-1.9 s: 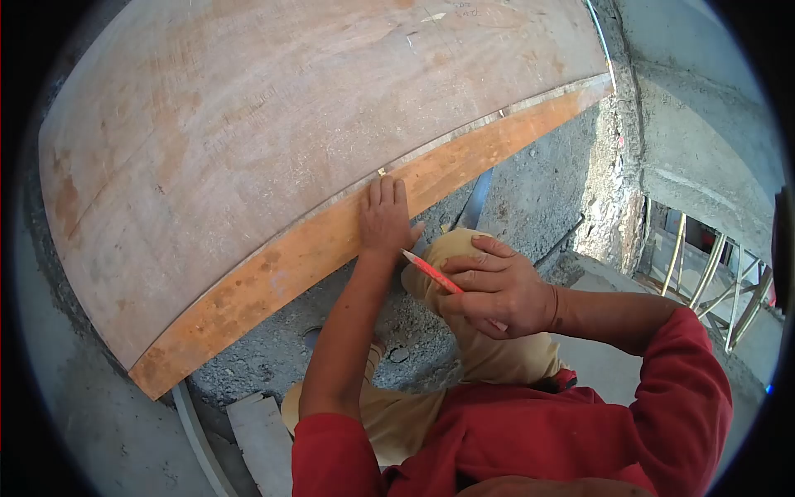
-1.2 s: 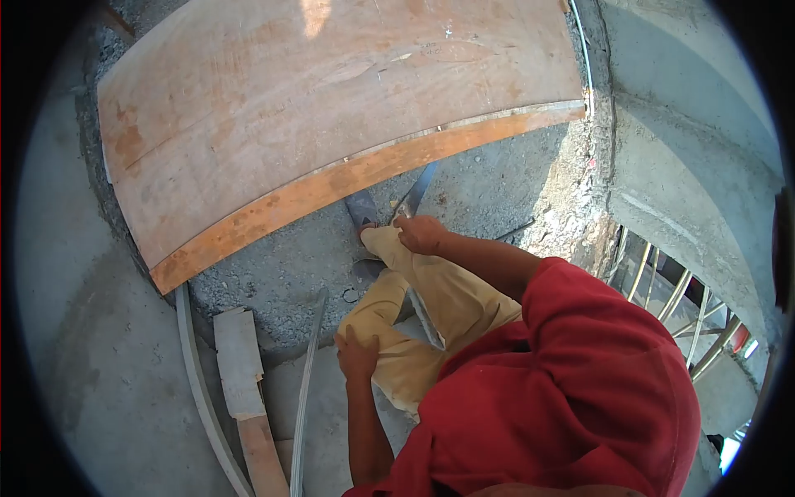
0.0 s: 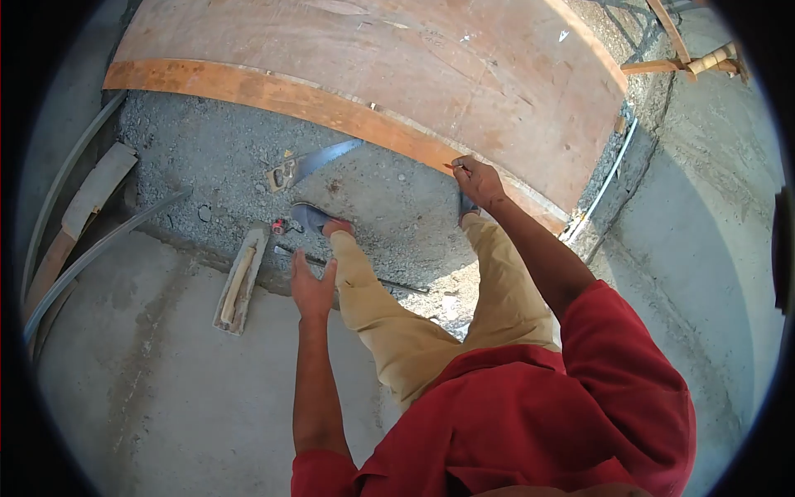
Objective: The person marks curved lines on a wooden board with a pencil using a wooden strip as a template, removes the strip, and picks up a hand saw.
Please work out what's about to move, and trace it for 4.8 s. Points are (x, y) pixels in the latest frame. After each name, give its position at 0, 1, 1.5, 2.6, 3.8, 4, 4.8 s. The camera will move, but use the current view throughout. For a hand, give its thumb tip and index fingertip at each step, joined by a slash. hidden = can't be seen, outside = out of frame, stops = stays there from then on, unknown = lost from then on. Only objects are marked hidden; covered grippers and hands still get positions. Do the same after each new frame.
red pencil: (457, 168) (481, 165) (402, 109) (494, 160) (530, 188) (546, 202) (576, 218)
long orange curved wooden strip: (329, 109) (334, 116) (338, 115) (332, 116) (332, 113) (372, 113) (413, 120)
left hand: (334, 265)/(301, 250) (404, 131)/(361, 111) (401, 130)/(359, 111) (400, 131)/(357, 112) (403, 131)/(379, 113) (445, 142)/(426, 124) (483, 175)/(462, 146)
right hand: (458, 171)/(457, 164) (483, 167)/(480, 161) (401, 112)/(397, 104) (496, 161)/(496, 160) (530, 189)/(528, 186) (545, 202)/(544, 200) (576, 215)/(574, 216)

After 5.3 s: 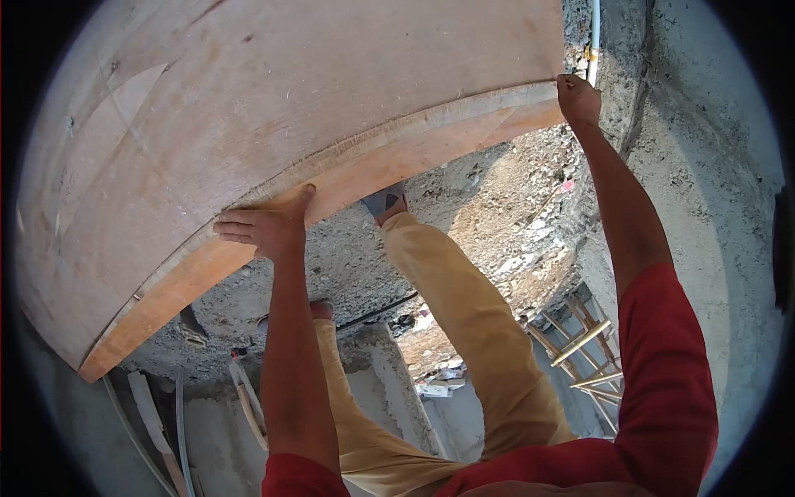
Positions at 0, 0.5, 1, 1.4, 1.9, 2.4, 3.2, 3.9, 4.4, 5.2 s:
red pencil: (568, 82) (282, 178) (395, 129) (577, 79) hidden hidden (329, 114) (421, 89) (375, 104) hidden
long orange curved wooden strip: (139, 321) (136, 325) (141, 317) (143, 309) (123, 329) (129, 338) (115, 329) (137, 340) (133, 344) (112, 328)
left hand: (309, 189)/(220, 219) (303, 189)/(219, 218) (308, 188)/(220, 217) (306, 191)/(222, 215) (309, 190)/(220, 217) (301, 195)/(219, 222) (131, 286)/(143, 294) (167, 284)/(120, 249) (148, 292)/(106, 263) (155, 292)/(110, 266)
right hand: (557, 77)/(559, 78) (284, 179)/(296, 176) (389, 133)/(384, 128) (578, 73)/(572, 73) (501, 107)/(505, 112) (385, 188)/(354, 134) (343, 140)/(295, 84) (432, 123)/(418, 53) (389, 141)/(373, 74) (380, 135)/(359, 63)

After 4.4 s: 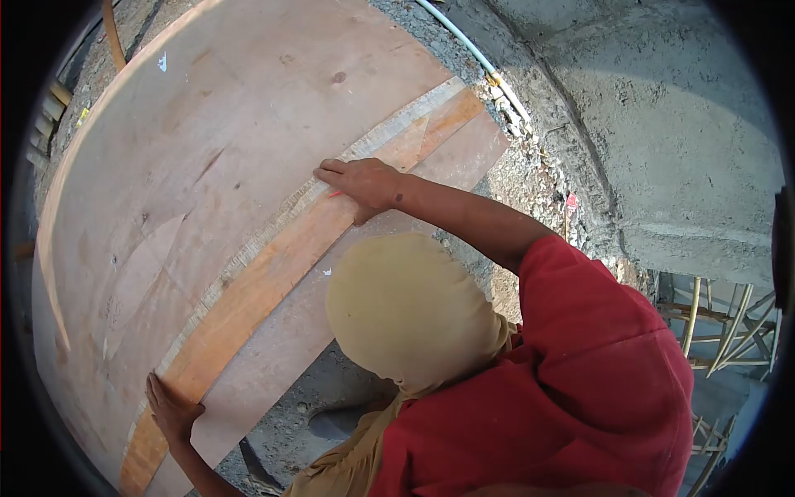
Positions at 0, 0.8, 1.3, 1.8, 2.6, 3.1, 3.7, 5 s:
long orange curved wooden strip: (159, 422) (155, 439) (156, 432) (159, 408) (155, 438) (158, 434) stops

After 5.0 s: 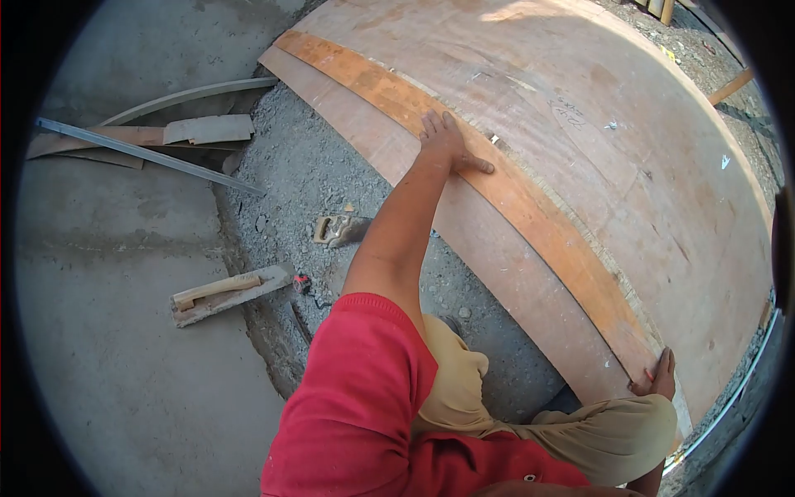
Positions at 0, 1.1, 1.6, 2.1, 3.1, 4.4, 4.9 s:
red pencil: (650, 374) (523, 108) (494, 120) (444, 85) (653, 287) (644, 275) (659, 295)
long orange curved wooden strip: (447, 137) (449, 134) (446, 130) (442, 124) (446, 136) (508, 131) (516, 139)
left hand: (490, 171)/(442, 113) (466, 145)/(415, 100) (466, 147)/(414, 101) (465, 147)/(414, 101) (458, 150)/(415, 101) (582, 253)/(538, 184) (578, 254)/(535, 183)
right hand: (631, 388)/(670, 351) (520, 102)/(516, 110) (492, 117)/(490, 117) (442, 83)/(440, 84) (653, 287)/(648, 283) (642, 280)/(641, 270) (658, 300)/(655, 291)

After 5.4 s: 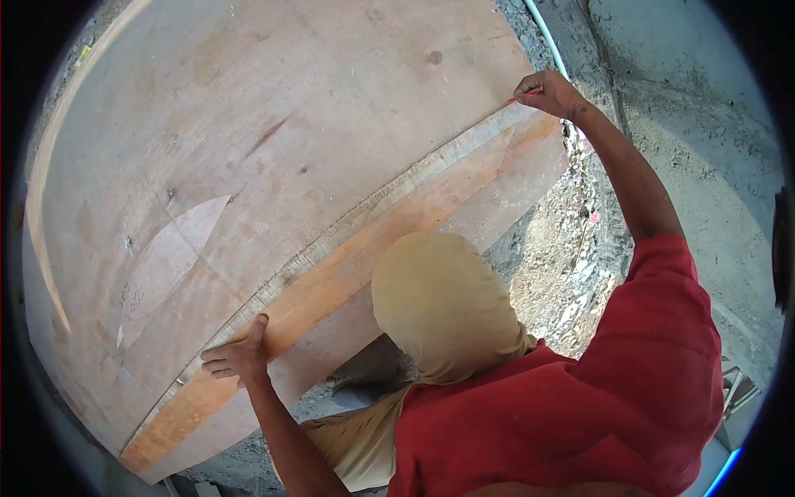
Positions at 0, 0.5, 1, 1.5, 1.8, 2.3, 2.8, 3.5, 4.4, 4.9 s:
red pencil: (525, 94) (554, 80) (474, 113) (334, 192) (179, 349) (204, 401) hidden hidden hidden hidden
long orange curved wooden strip: (184, 410) (187, 402) (184, 407) (177, 413) (178, 419) (183, 419) (187, 408) (188, 401) (159, 439) (159, 428)
left hand: (261, 317)/(204, 358) (258, 319)/(203, 358) (262, 318)/(203, 358) (264, 316)/(205, 359) (260, 321)/(203, 358) (221, 343)/(198, 367) (342, 471)/(336, 456) outside (148, 442)/(139, 450) (150, 438)/(139, 448)
right hand: (522, 96)/(518, 94) (550, 79)/(550, 81) (537, 77)/(540, 77) (338, 196)/(349, 189) (188, 355)/(193, 343) (199, 413)/(188, 407) (204, 409)/(187, 396) (212, 415)/(191, 398) (208, 422)/(186, 402) (208, 425)/(186, 403)

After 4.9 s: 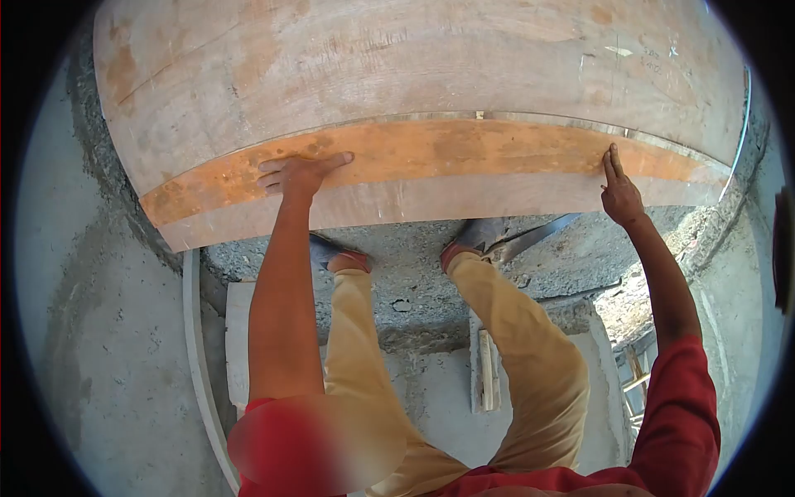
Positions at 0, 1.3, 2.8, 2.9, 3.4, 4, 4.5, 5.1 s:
red pencil: hidden (418, 106) hidden (162, 185) (350, 125) (545, 106) (510, 108) (526, 42)
long orange curved wooden strip: (578, 147) (507, 167) hidden (347, 188) (503, 148) (551, 147) (571, 150) (591, 119)
right hand: (609, 186)/(609, 152) (419, 110)/(433, 112) unknown

